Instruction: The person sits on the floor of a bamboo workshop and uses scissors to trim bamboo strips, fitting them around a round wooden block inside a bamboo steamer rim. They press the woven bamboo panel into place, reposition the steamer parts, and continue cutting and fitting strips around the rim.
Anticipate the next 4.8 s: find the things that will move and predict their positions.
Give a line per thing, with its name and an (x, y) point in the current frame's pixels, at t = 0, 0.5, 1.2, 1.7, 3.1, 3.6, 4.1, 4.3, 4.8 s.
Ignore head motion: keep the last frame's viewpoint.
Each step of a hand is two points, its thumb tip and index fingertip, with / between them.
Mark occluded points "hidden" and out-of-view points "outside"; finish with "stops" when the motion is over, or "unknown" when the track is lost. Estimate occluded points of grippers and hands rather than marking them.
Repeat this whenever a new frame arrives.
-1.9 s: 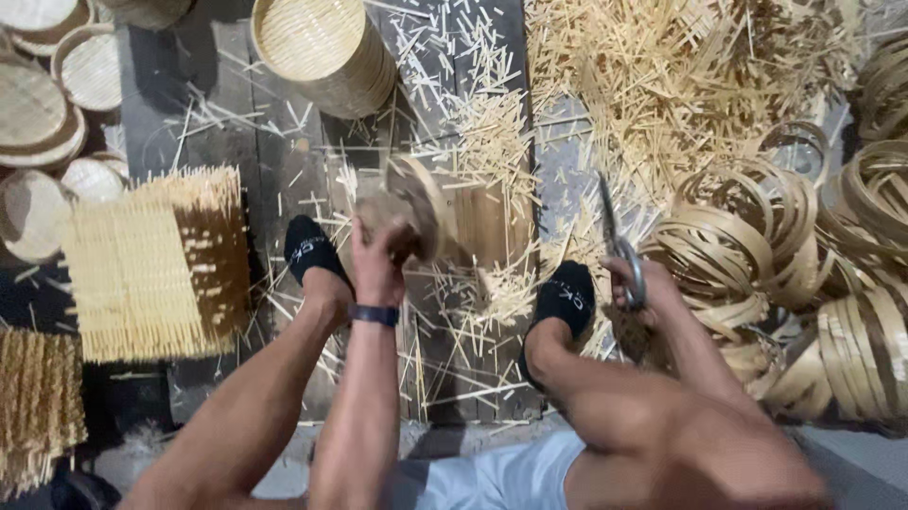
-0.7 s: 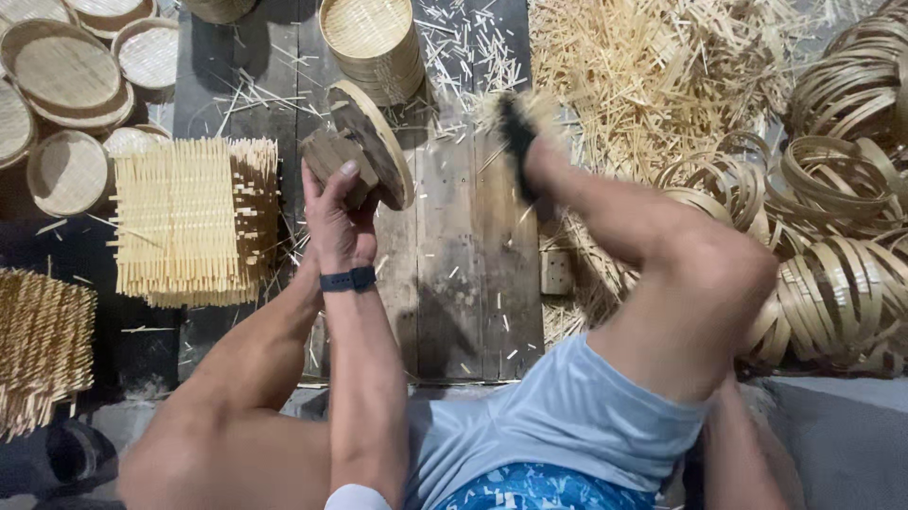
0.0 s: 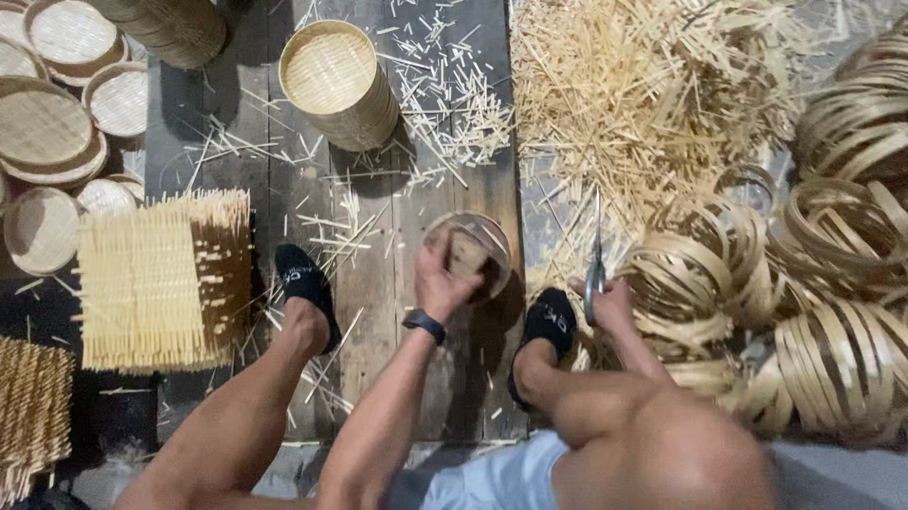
large metal scissors: (596, 266) (598, 216) stops
round wooden mold with block handle: (465, 255) (486, 265) (494, 271) (492, 272) (500, 237) (519, 267) (519, 284) stops
round woven bamboo tray: (467, 256) (487, 258) (496, 263) (494, 267) (488, 209) (445, 246) (463, 208) (427, 114) (330, 54)
left hand: (478, 272)/(448, 220) (464, 245)/(455, 237) (457, 251)/(448, 248) (453, 277)/(448, 278) (472, 249)/(470, 233) (401, 237)/(402, 248) (476, 278)/(477, 251) (413, 209)/(427, 186) (337, 137)/(350, 120)
right hand: (571, 282)/(589, 291) (513, 269)/(519, 262) (521, 285)/(522, 286) (525, 291)/(526, 295) (492, 263)/(501, 253) (545, 292)/(520, 300) (549, 307)/(521, 312) (552, 304)/(525, 310) (557, 303)/(529, 312)

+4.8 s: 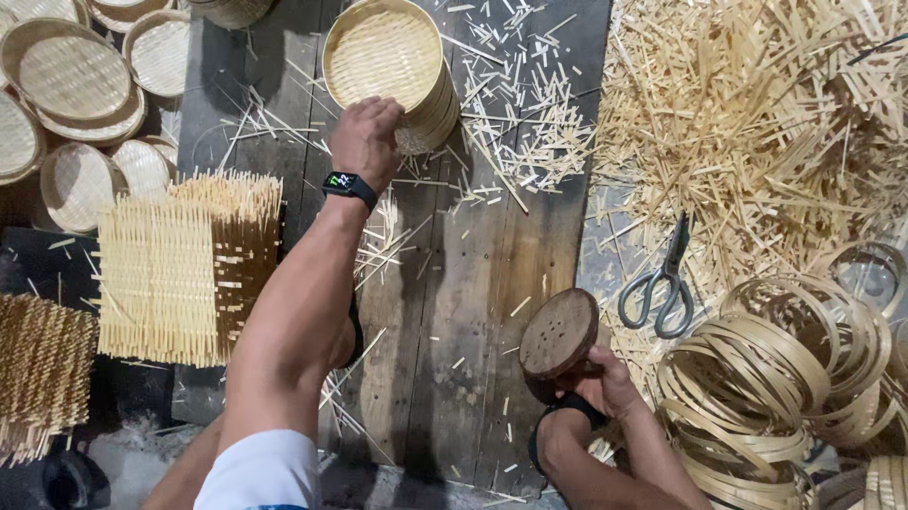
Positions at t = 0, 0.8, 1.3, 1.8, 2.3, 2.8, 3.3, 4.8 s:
round wooden mold with block handle: (560, 337) (530, 292) (533, 283) (532, 282) (523, 289) hidden hidden hidden
woven bamboo panel: (157, 278) (157, 278) (164, 272) (166, 270) (415, 273) (525, 312) (518, 310) (511, 277)
left hand: (384, 126)/(400, 108) (480, 264)/(469, 255) (230, 268)/(208, 269) (227, 278)/(204, 282) (443, 320)/(446, 296) (505, 273)/(516, 234) (515, 275)/(519, 241) (455, 279)/(445, 263)
right hand: (593, 348)/(560, 346) (574, 296)/(560, 301) (574, 307)/(558, 317) (570, 309)/(557, 323) (609, 309)/(583, 305) (552, 300)/(587, 269) (546, 295)/(565, 263) (559, 294)/(563, 281)

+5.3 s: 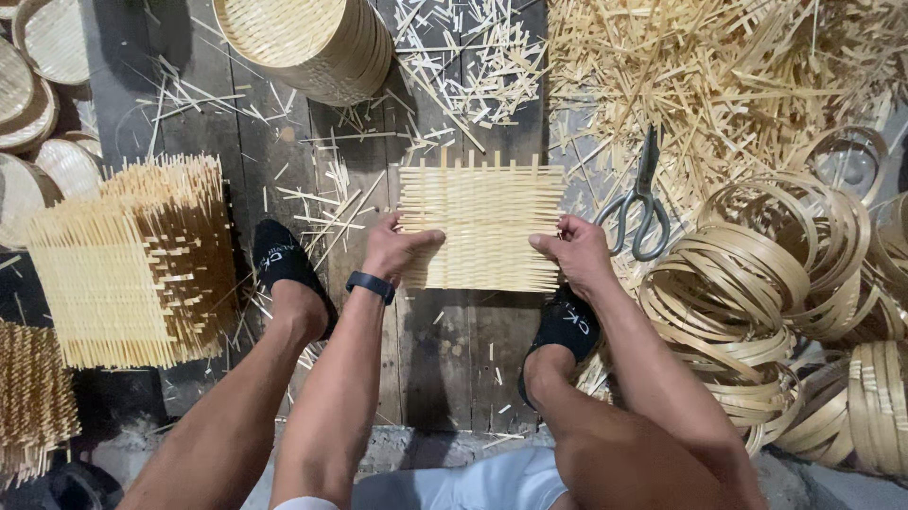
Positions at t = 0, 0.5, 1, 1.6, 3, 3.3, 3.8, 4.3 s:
thin bamboo rim hoop: hidden hidden hidden outside (659, 235) (661, 215) outside (609, 322)
thin bamboo rim hoop: hidden hidden hidden outside (659, 215) (717, 222) (872, 283) (877, 263)
left hand: (434, 236)/(415, 218) (432, 235)/(417, 217) (414, 228)/(405, 213) (336, 209)/(315, 194) (621, 226)/(625, 231) (602, 214)/(615, 209) (707, 184)/(672, 159) (529, 142)/(525, 236)
right hand: (535, 239)/(540, 229) (529, 236)/(544, 227) (521, 229)/(539, 210) outside (633, 328)/(657, 274) (765, 289)/(735, 287) outside (549, 237)/(581, 236)

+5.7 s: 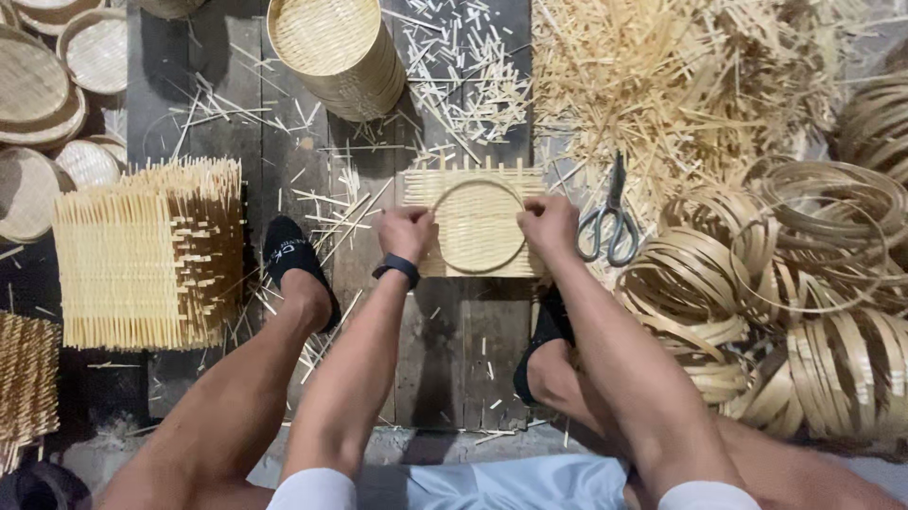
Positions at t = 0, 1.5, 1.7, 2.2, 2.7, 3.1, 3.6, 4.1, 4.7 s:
woven bamboo panel: (475, 221) (475, 221) (475, 221) (481, 211) (487, 217) (489, 206) (494, 213) (485, 216) (492, 199)
thin bamboo rim hoop: (478, 225) (481, 229) (483, 232) (492, 237) (489, 237) (491, 236) (493, 242) (486, 244) (484, 209)
left hand: (429, 215)/(424, 210) (438, 226)/(431, 222) (444, 218)/(440, 210) (481, 194)/(482, 181) (480, 188)/(481, 178) (478, 187)/(478, 187) (480, 194)/(484, 188) (477, 193)/(476, 198) (478, 217)/(476, 185)
right hand: (521, 212)/(526, 203) (527, 224)/(535, 215) (517, 232)/(527, 214) (469, 296)/(482, 296) (484, 278)/(489, 284) (465, 294)/(478, 242) (464, 290)/(472, 238) (495, 199)/(507, 193) (624, 192)/(641, 205)

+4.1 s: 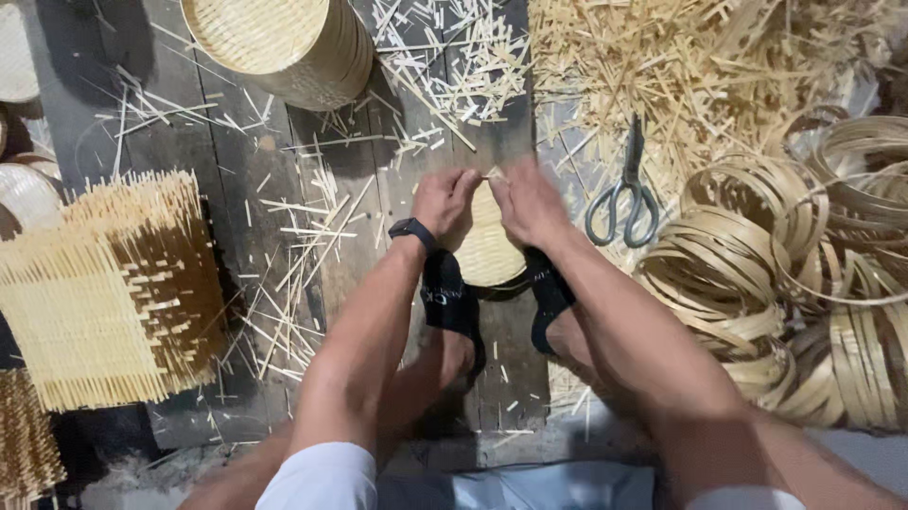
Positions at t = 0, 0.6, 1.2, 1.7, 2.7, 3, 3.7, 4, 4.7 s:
large metal scissors: (629, 186) (629, 186) (615, 180) (601, 238) (565, 201) (556, 204) (556, 201) (545, 195) (534, 202)
woven bamboo panel: (488, 234) (483, 189) (460, 221) (472, 213) (479, 213) (477, 211) (472, 216) stops
thin bamboo rim hoop: (488, 231) (483, 191) (466, 222) stops
left hand: (474, 173)/(473, 177) (477, 201)/(471, 165) (497, 235)/(431, 195) (497, 259)/(474, 182) (477, 254)/(485, 187) (502, 253)/(470, 184) (489, 250)/(464, 185) (495, 248)/(460, 185) (476, 259)/(489, 188)
right hand: (495, 182)/(508, 171) (643, 165)/(662, 176) (581, 215)/(639, 199) (582, 253)/(599, 256) (575, 220)/(586, 202) (578, 213)/(589, 206) (570, 219)/(587, 199) (570, 214)/(583, 202) (553, 214)/(572, 193)

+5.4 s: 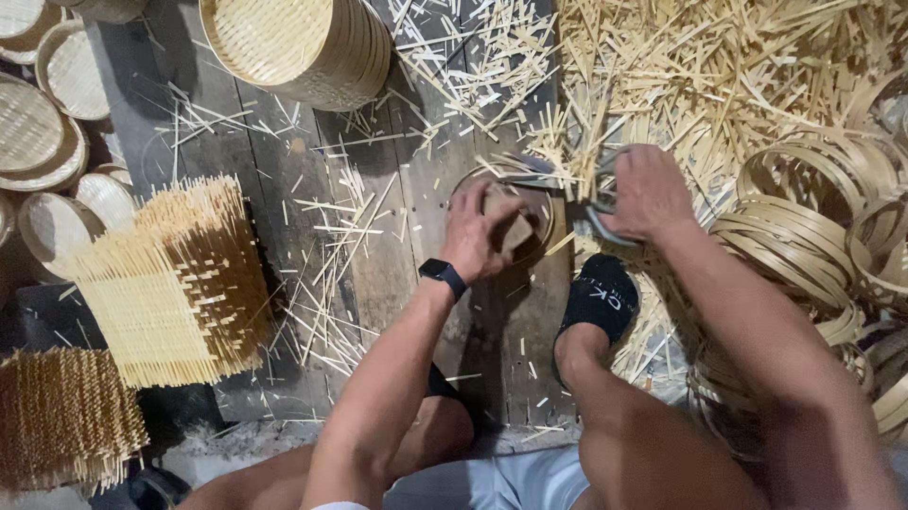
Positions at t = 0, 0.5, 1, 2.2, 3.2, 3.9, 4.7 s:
large metal scissors: (575, 191) (618, 160) (648, 158) stops
round wooden mold with block handle: (504, 218) (503, 212) (524, 226) (513, 222) (577, 263) stops
woven bamboo panel: (502, 218) (503, 212) (525, 225) (513, 222) (472, 205) outside outside
thin bamboo rim hoop: (502, 218) (503, 212) (525, 225) (513, 222) (472, 205) outside outside
left hand: (506, 256)/(521, 201) (522, 236)/(483, 173) (515, 165)/(500, 171) (486, 249)/(492, 244) (453, 204)/(435, 196) (322, 78)/(339, 51) (358, 89)/(345, 47)
right hand: (598, 205)/(626, 177) (630, 194)/(653, 181) (556, 206)/(566, 203) (552, 247)/(559, 249) (610, 263)/(584, 266) (612, 262)/(587, 258) (609, 257)/(583, 250)

